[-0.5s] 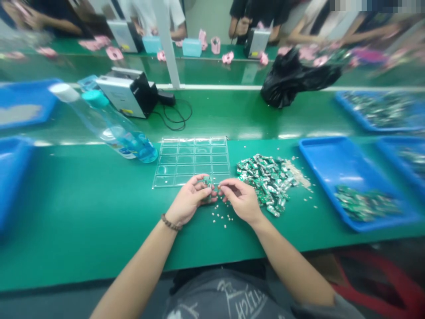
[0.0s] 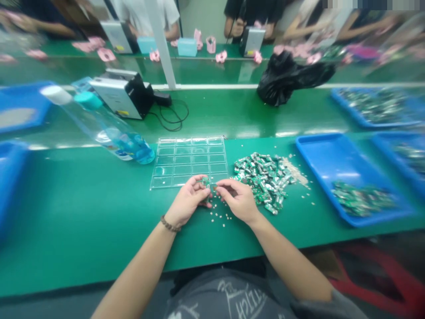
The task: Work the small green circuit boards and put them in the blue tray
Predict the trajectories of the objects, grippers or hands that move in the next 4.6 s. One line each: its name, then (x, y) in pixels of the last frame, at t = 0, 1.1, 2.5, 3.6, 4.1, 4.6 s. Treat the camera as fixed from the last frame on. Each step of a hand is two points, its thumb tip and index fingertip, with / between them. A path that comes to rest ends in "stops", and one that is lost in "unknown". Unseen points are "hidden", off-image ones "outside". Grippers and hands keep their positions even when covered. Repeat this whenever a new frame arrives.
small green circuit board: (209, 185) (208, 185) (206, 186) (365, 193) hidden hidden
left hand: (211, 190)/(207, 177) (214, 193)/(208, 181) (212, 189)/(210, 180) (198, 180)/(197, 175) (159, 180)/(148, 174) unknown
right hand: (219, 189)/(216, 185) (217, 191)/(213, 188) (215, 193)/(210, 190) (363, 194)/(365, 199) (213, 191)/(214, 186) (213, 187)/(216, 186)

